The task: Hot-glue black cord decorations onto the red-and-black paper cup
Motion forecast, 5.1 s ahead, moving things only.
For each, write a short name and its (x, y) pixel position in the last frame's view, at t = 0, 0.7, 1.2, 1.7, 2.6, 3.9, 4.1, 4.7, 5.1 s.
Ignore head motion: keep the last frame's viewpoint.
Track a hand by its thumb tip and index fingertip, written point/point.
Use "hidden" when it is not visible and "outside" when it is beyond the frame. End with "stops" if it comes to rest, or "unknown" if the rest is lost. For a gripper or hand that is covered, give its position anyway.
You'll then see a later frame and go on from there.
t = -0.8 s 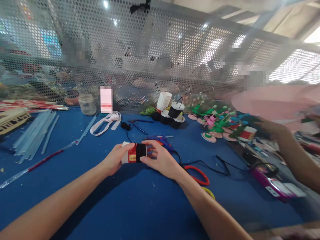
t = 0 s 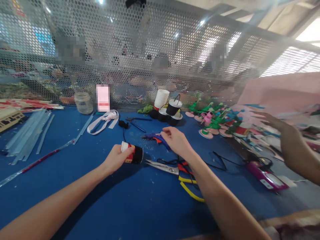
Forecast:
red-and-black paper cup: (132, 153) (128, 148) stops
blue hot glue gun: (157, 138) (161, 131) (157, 149) (156, 153) (154, 157) (154, 154) (156, 155) (154, 150) (155, 151)
left hand: (136, 148)/(131, 156) (130, 143)/(126, 152) (131, 146)/(125, 155) (132, 144)/(127, 154) (131, 144)/(127, 153) (131, 145)/(124, 154) (131, 146)/(125, 155) stops
right hand: (160, 135)/(159, 134) (158, 138)/(159, 140) (150, 155)/(153, 160) (150, 159)/(152, 160) (152, 160)/(152, 162) (152, 159)/(152, 161) (153, 159)/(153, 161) (151, 154)/(151, 155) (152, 155)/(151, 158)

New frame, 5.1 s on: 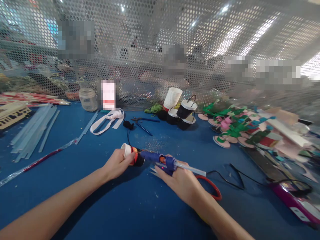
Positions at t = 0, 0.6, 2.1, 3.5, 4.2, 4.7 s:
red-and-black paper cup: (133, 156) (132, 155) (133, 154) (134, 156) (137, 164) (138, 163)
blue hot glue gun: (162, 161) (162, 163) (160, 168) (170, 135) (166, 142) (166, 142)
black cord bundle: (129, 125) (129, 125) (129, 125) (129, 125) (129, 125) (125, 133)
left hand: (135, 153)/(126, 162) (135, 153)/(126, 162) (135, 151)/(128, 160) (136, 157)/(128, 166) (141, 170)/(134, 178) (139, 159)/(133, 168)
right hand: (158, 165)/(157, 167) (159, 168)/(158, 171) (158, 173)/(161, 176) (167, 140)/(168, 144) (141, 141)/(137, 153) (149, 138)/(148, 144)

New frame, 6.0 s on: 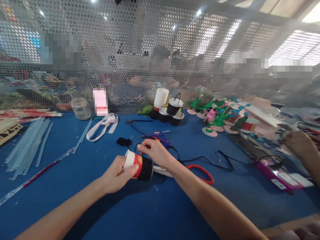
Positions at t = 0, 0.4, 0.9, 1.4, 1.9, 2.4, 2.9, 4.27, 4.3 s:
red-and-black paper cup: (138, 166) (138, 166) (129, 156) (131, 156) (131, 157) (135, 159) (135, 160) (131, 158) (131, 158)
blue hot glue gun: (160, 139) (160, 139) (160, 139) (160, 139) (160, 139) (160, 139) (160, 139) (159, 149) (160, 149)
left hand: (138, 165)/(129, 175) (138, 167)/(127, 176) (129, 147)/(131, 152) (132, 151)/(134, 157) (132, 151)/(135, 158) (137, 159)/(136, 167) (139, 157)/(136, 163) (131, 151)/(126, 163) (130, 151)/(126, 163)
right hand: (138, 146)/(140, 152) (135, 150)/(140, 156) (138, 151)/(139, 143) (136, 161)/(138, 145) (138, 161)/(138, 146) (144, 153)/(140, 149) (143, 158)/(137, 152) (159, 158)/(159, 156) (158, 160)/(158, 157)

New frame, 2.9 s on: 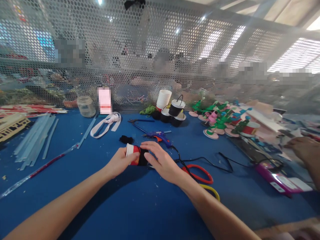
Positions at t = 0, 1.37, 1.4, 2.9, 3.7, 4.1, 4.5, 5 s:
blue hot glue gun: (161, 138) (161, 147) (162, 147) (159, 162) (157, 163) (157, 163) (161, 157) (160, 153)
left hand: (141, 153)/(138, 159) (133, 148)/(128, 159) (133, 147)/(128, 159) (132, 148)/(129, 160) (132, 147)/(128, 159) (132, 147)/(129, 159) (133, 148)/(128, 161) (133, 149)/(129, 163)
right hand: (145, 154)/(139, 148) (160, 155)/(160, 153) (159, 157)/(159, 154) (159, 166)/(161, 168) (160, 166)/(163, 171) (160, 166)/(164, 172) (157, 162)/(158, 161) (157, 160)/(157, 161)

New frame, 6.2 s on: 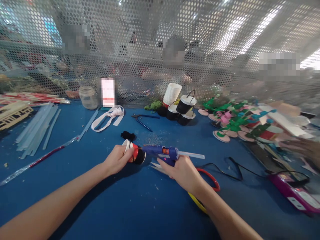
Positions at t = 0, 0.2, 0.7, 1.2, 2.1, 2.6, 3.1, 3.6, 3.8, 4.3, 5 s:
red-and-black paper cup: (134, 153) (134, 153) (133, 151) (134, 151) (135, 154) (137, 156) (140, 163) (138, 159) (138, 160) stops
blue hot glue gun: (163, 153) (162, 157) (157, 166) (157, 167) (171, 132) (171, 143) stops
black cord bundle: (128, 136) (128, 136) (128, 136) (128, 136) (128, 136) (128, 136) (127, 135) (138, 139) stops
left hand: (134, 148)/(127, 160) (134, 146)/(128, 159) (133, 146)/(133, 156) (132, 146)/(132, 156) (133, 146)/(127, 159) (136, 152)/(133, 165) (142, 166)/(138, 175) (139, 147)/(134, 158) (139, 148)/(135, 159) (139, 152)/(130, 164) (137, 154)/(126, 166)
right hand: (160, 159)/(161, 164) (160, 162)/(158, 161) (161, 169)/(163, 174) (162, 170)/(164, 176) (166, 135)/(170, 141) (148, 140)/(151, 147) (137, 143)/(137, 144) (149, 132)/(151, 132) (150, 131)/(152, 131) (148, 132)/(150, 133) (141, 140)/(144, 141)

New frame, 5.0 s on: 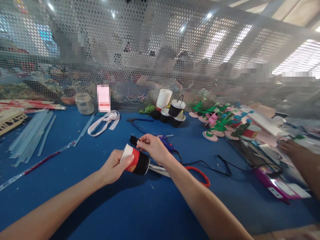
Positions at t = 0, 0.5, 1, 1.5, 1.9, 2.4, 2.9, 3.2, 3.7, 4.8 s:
red-and-black paper cup: (136, 160) (135, 160) (134, 158) (135, 153) (137, 151) (139, 150) (135, 159) (134, 161) (132, 154) (129, 154)
blue hot glue gun: (165, 141) (165, 141) (165, 141) (165, 141) (165, 141) (165, 141) (165, 141) (165, 141) (161, 141) (154, 158)
left hand: (133, 154)/(123, 167) (133, 154)/(123, 167) (130, 153)/(122, 166) (127, 145)/(127, 155) (123, 140)/(121, 131) (119, 135)/(121, 136) (134, 148)/(133, 159) (137, 153)/(134, 162) (134, 147)/(129, 155) (129, 144)/(123, 153)
right hand: (137, 142)/(139, 143) (134, 147)/(136, 146) (139, 138)/(137, 142) (140, 156)/(140, 145) (142, 160)/(145, 145) (145, 161)/(147, 145) (138, 165)/(139, 150) (137, 163)/(134, 146) (166, 141)/(166, 138) (153, 163)/(153, 162)

